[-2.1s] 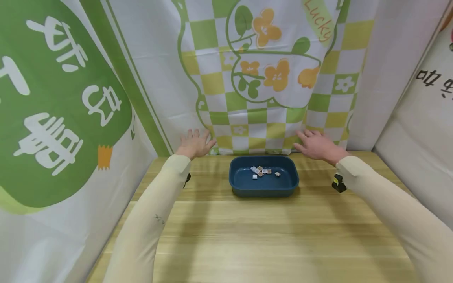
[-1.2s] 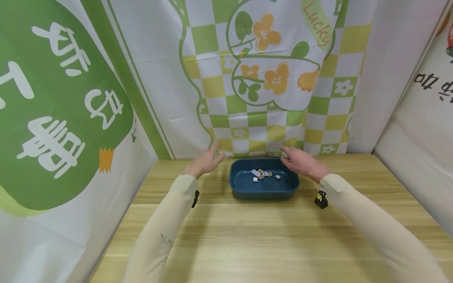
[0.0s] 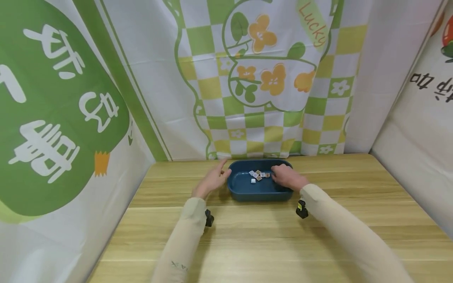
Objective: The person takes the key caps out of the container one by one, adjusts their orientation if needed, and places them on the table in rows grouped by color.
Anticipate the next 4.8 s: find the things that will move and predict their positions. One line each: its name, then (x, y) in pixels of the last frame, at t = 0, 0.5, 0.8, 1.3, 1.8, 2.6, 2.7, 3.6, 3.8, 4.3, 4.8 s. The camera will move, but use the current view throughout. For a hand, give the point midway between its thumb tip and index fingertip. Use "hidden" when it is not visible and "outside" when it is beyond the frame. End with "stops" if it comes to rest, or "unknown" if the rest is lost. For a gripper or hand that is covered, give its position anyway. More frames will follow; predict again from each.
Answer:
pale pink key cap: hidden hidden hidden hidden hidden (269, 174) (269, 174) (270, 178) (269, 180) (268, 187) (265, 197)
right hand: (265, 175) (267, 176) (267, 177) (266, 176) (263, 175) (261, 172) (261, 172) (261, 178) (261, 180) (260, 187) (257, 197)

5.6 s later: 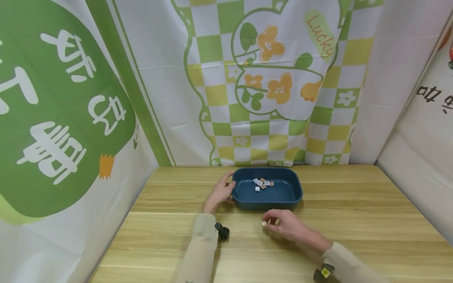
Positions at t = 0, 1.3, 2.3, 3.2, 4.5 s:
pale pink key cap: (264, 223) (262, 235) stops
right hand: (257, 223) (256, 225) (259, 190) (263, 183) (263, 184)

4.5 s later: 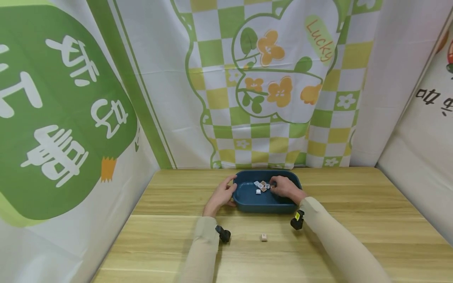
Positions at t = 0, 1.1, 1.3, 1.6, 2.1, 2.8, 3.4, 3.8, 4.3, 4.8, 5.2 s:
pale pink key cap: (273, 186) (272, 184) (271, 183) (272, 183) (274, 187) (279, 202) (277, 217) (274, 231) (273, 236) stops
right hand: (264, 187) (263, 182) (263, 182) (263, 182) (265, 188) (271, 202) (269, 217) (267, 230) (266, 235) (267, 234) (266, 222)

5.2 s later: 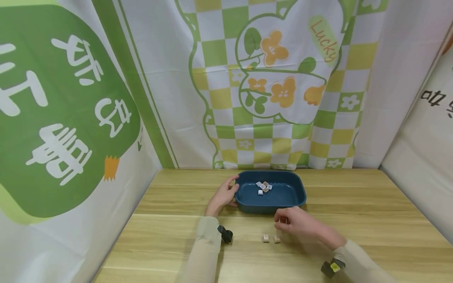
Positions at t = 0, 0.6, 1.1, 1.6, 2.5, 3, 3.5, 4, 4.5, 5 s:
pale pink key cap: (266, 190) (266, 190) (266, 190) (266, 190) (266, 190) (266, 189) (266, 189) (267, 186) (269, 185) (275, 186)
right hand: (268, 222) (265, 201) (264, 192) (260, 191) (258, 189) (256, 189) (256, 188) (258, 185) (261, 185) (266, 186)

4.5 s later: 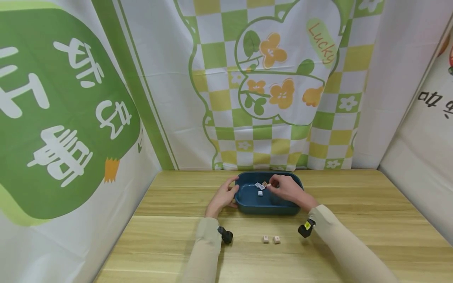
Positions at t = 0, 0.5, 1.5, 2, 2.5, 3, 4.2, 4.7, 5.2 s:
pale pink key cap: (269, 186) (274, 187) (285, 196) (289, 207) (290, 217) (290, 228) (287, 238) stops
right hand: (261, 185) (266, 186) (275, 195) (279, 206) (281, 216) (281, 226) (277, 236) (277, 226) (274, 212)

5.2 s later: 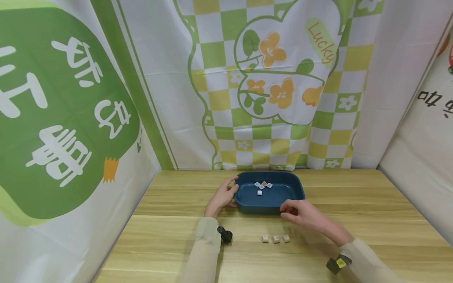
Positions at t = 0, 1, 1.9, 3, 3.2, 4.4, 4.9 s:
right hand: (273, 212) (266, 189) (259, 186) (256, 185) (256, 185) stops

